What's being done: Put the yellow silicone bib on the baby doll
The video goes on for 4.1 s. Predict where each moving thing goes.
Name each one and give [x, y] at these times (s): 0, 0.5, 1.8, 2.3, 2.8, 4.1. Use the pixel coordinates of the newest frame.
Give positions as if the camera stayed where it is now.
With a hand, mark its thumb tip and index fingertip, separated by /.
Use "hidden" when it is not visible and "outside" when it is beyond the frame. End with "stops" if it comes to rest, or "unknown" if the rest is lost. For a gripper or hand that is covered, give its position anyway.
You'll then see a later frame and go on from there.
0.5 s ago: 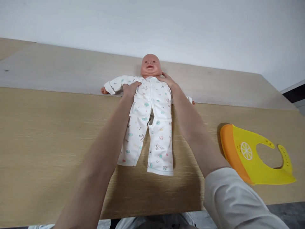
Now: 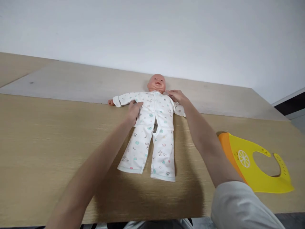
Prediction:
yellow silicone bib with orange pocket: [248, 162] [248, 162] [248, 162] [244, 160] [247, 161] [160, 119]
right hand: [164, 92]/[167, 94] [137, 177]/[142, 163] unknown

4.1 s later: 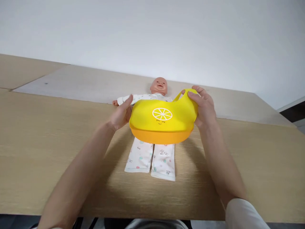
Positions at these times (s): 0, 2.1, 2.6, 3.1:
yellow silicone bib with orange pocket: [163, 118] [155, 105] [156, 107] [156, 108]
right hand: [187, 91]/[194, 89] [174, 92]/[172, 87] [169, 88]/[168, 88] [165, 86]/[158, 89]

